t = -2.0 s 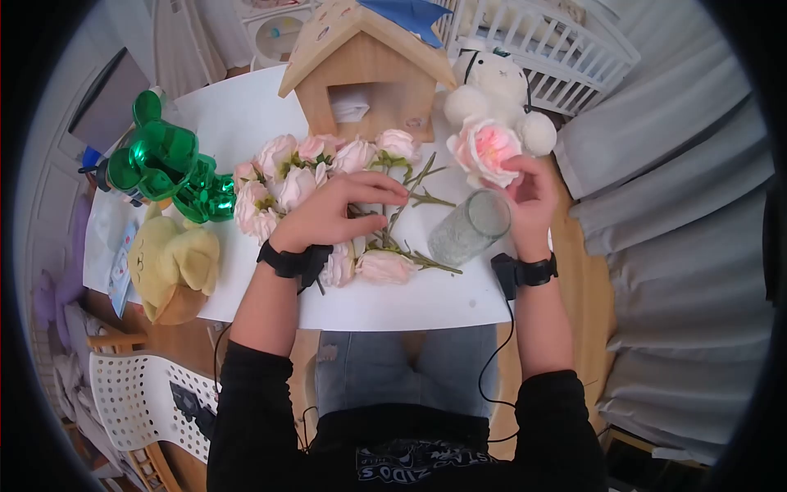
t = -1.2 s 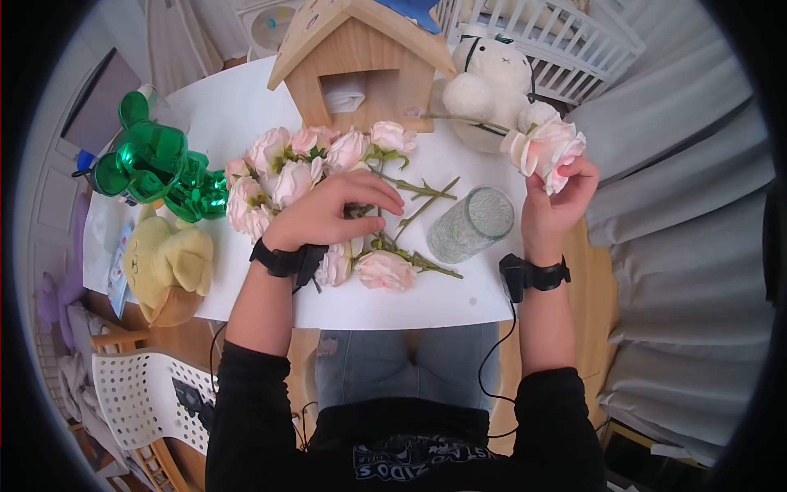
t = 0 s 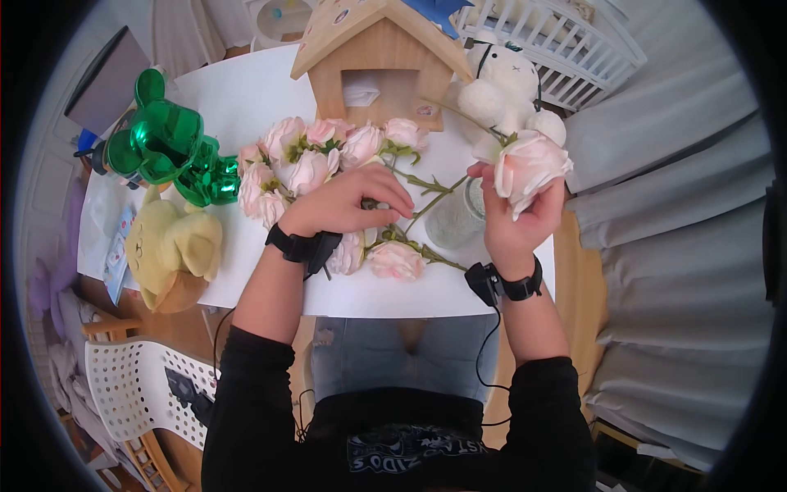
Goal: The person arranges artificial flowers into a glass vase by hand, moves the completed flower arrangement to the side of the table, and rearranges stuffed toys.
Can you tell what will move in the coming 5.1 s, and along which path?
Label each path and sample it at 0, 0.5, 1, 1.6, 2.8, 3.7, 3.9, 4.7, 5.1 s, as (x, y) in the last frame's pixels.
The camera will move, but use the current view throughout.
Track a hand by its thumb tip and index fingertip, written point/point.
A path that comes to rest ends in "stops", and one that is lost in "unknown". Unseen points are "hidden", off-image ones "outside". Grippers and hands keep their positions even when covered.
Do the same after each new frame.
clear textured glass vase: (457, 216) (437, 203) stops
pink artificial rose: (529, 169) (573, 109) (631, 71) (499, 116) (459, 169) stops
pink artificial rose: (395, 261) (395, 261) (395, 261) (395, 261) (395, 261) (395, 261) (399, 264) (390, 229) (317, 175)
left hand: (391, 219)/(407, 217) (394, 218)/(411, 182) (395, 218)/(411, 188) (395, 216)/(413, 191) (392, 205)/(405, 193) (388, 194)/(390, 193) (393, 223)/(402, 222) (376, 187)/(387, 173) (370, 146)/(384, 154)
right hand: (472, 173)/(513, 186) (534, 126)/(584, 85) (635, 148)/(670, 44) (529, 157)/(505, 101) (494, 162)/(494, 156) (483, 158)/(485, 142) stops

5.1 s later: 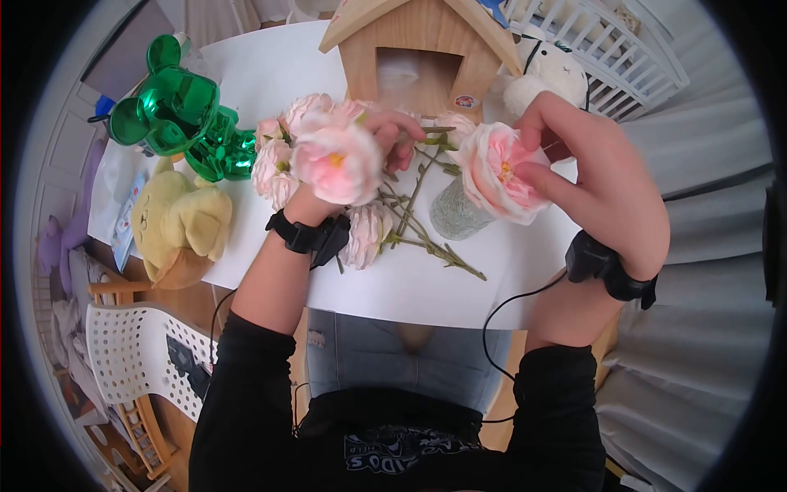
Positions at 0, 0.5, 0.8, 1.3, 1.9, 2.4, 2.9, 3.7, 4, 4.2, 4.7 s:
pink artificial rose: (503, 172) (537, 134) (532, 136) (519, 129) (511, 144) (524, 154) (544, 127) (529, 156) stops
pink artificial rose: (337, 160) (297, 135) (278, 143) (350, 83) (463, 65) (518, 105) (515, 125) (456, 179) stops
left hand: (401, 133)/(416, 144) (382, 113)/(404, 134) (364, 116)/(390, 114) (465, 139)/(470, 162) (460, 159)/(464, 152) (482, 162)/(488, 92) (499, 111)/(477, 78) (427, 150)/(438, 141) (389, 136)/(412, 130) (383, 135)/(404, 131) (404, 186)/(422, 168)
right hand: (532, 169)/(541, 146) (562, 120)/(559, 100) (554, 122)/(544, 107) (560, 122)/(553, 118) (549, 134)/(544, 118) (561, 143)/(555, 121) (583, 128)/(570, 111) (553, 144)/(541, 108) (567, 111)/(553, 101) (611, 128)/(604, 126) (483, 188)/(477, 158)

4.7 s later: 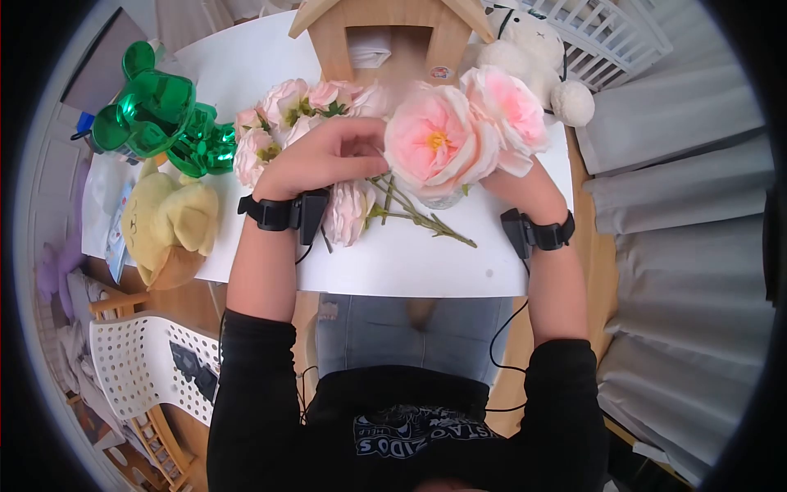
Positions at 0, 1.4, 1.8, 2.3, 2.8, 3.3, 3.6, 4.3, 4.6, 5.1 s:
pink artificial rose: hidden (402, 74) (390, 58) (374, 48) (380, 36) (338, 66) (327, 61) (300, 49) (176, 56) (481, 333)
pale pink artificial peony: hidden (338, 82) (335, 81) (324, 75) (333, 93) (348, 113) (348, 113) (348, 113) (348, 113) hidden
left hand: (383, 157)/(400, 138) (386, 150)/(402, 122) (372, 131)/(386, 100) (351, 110)/(366, 79) (344, 91)/(346, 61) (348, 93)/(330, 61) (337, 81)/(325, 53) (310, 74)/(296, 51) (181, 81)/(155, 65) unknown
right hand: (465, 155)/(457, 125) (466, 147)/(461, 112) (462, 143)/(463, 109) (474, 130)/(475, 105) (489, 120)/(480, 96) (479, 125)/(477, 94) (479, 124)/(476, 95) (476, 126)/(469, 104) (476, 126)/(460, 112) (470, 123)/(454, 121)

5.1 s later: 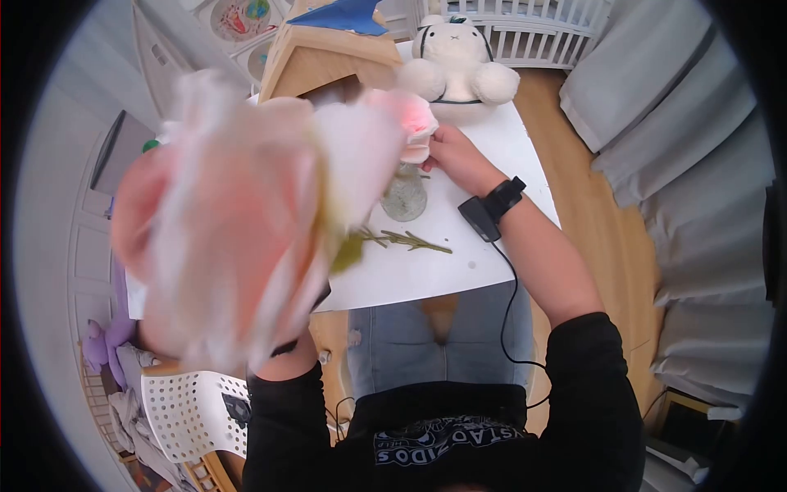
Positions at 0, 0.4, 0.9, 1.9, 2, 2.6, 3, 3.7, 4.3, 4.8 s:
pink artificial rose: (346, 161) (346, 161) (346, 161) (346, 161) (346, 161) (346, 161) (346, 161) (401, 166) (376, 186) (355, 187)
pink artificial rose: (252, 221) (301, 133) (296, 131) (370, 176) (375, 169) (464, 94) (447, 70) (421, 52) (431, 79) (425, 148)
left hand: (226, 311)/(129, 223) (303, 165)/(224, 139) (298, 153)/(220, 149) (350, 195)/(331, 218) (341, 182)/(330, 208) (446, 119)/(423, 94) (391, 159)/(370, 121) (374, 183)/(364, 164) (337, 187)/(338, 178) (333, 190)/(347, 166)
right hand: (411, 138)/(400, 141) (410, 143)/(401, 145) (408, 143)/(401, 147) (407, 146)/(400, 151) (406, 147)/(400, 150) (445, 112)/(442, 89) (414, 144)/(495, 32) (427, 70)/(430, 41) (471, 90)/(450, 88) (437, 130)/(417, 94)

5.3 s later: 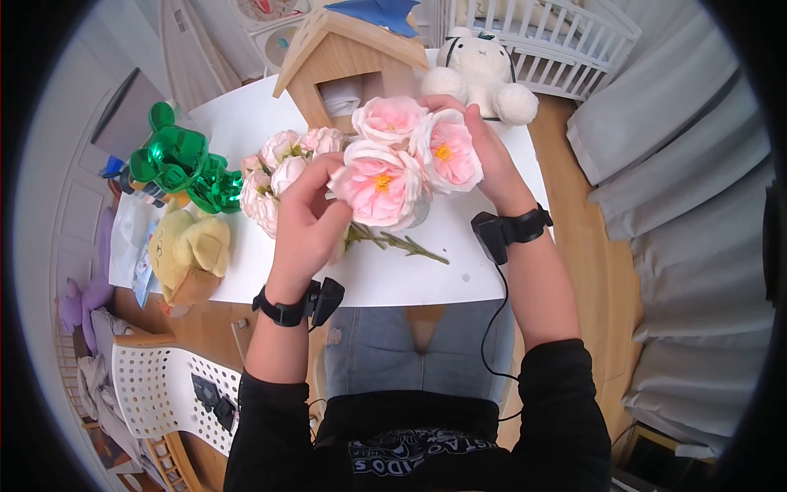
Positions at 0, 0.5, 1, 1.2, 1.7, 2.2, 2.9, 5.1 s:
clear textured glass vase: (427, 211) (427, 211) (411, 189) (406, 181) (394, 165) (394, 164) (397, 165) (397, 159)
pink artificial rose: (389, 119) (389, 119) (389, 119) (389, 119) (398, 97) (393, 102) (393, 103) (380, 104)
pink artificial rose: (380, 184) (384, 179) (384, 179) (384, 179) (447, 148) (452, 139) (451, 139) (437, 132)
pink artificial rose: (445, 150) (438, 144) (440, 133) (440, 133) (460, 91) (447, 83) (446, 83) (428, 79)
pink artificial rose: (289, 175) (289, 175) (289, 175) (289, 175) (289, 175) (284, 169) (287, 172) (377, 241)
left hand: (344, 205)/(355, 172) (371, 224)/(379, 173) (383, 186)/(396, 149) (358, 188)/(365, 162) (374, 240)/(377, 228) (375, 219)/(379, 209) (368, 185)/(380, 180) (349, 187)/(359, 171)
right hand: (463, 103)/(417, 107) (451, 125)/(433, 121) (417, 184)/(407, 145) (421, 224)/(402, 171) (427, 196)/(415, 160) (418, 194)/(409, 159) (417, 194)/(411, 157) (412, 192)/(401, 156)

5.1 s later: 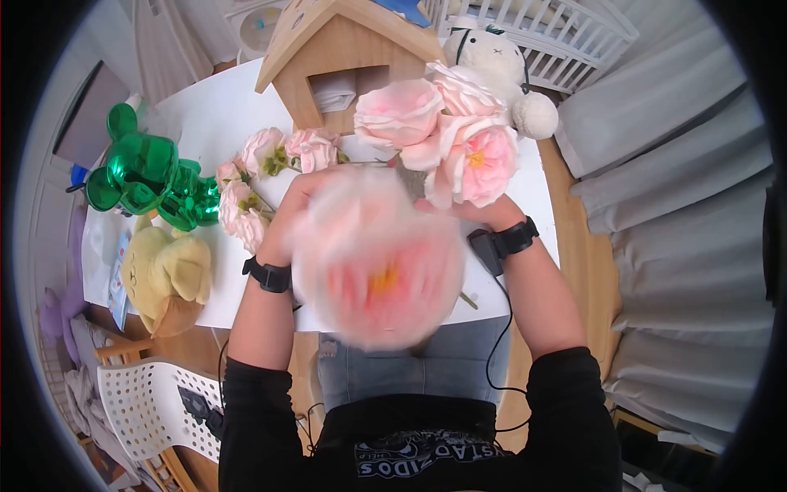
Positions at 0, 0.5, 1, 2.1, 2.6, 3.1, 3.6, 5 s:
clear textured glass vase: (414, 180) (404, 188) (386, 189) stops
pink artificial rose: (398, 113) (394, 110) (374, 121) (374, 121) (391, 126) (385, 123) (391, 131) (398, 135)
pink artificial rose: (472, 159) (460, 165) (453, 145) (453, 145) (453, 145) (453, 145) (453, 145) hidden
pink artificial rose: (465, 91) (464, 93) (429, 89) (429, 89) (442, 92) (419, 83) (436, 86) hidden
pink artificial rose: (379, 261) (472, 266) (491, 248) (701, 74) (704, 52) (618, 82) (553, 126) (462, 144)
left hand: (351, 205)/(362, 187) (371, 202)/(387, 195) (369, 207)/(384, 194) (384, 171)/(355, 62) (385, 149)/(424, 73) (404, 151)/(418, 114) (397, 152)/(418, 110) (420, 164)/(419, 102)
right hand: (419, 208)/(408, 167) (417, 197)/(405, 167) (451, 209)/(450, 179) (557, 71)/(582, 31) (565, 78)/outside (479, 121)/(516, 24) (502, 163)/(534, 77) (477, 133)/(486, 116)

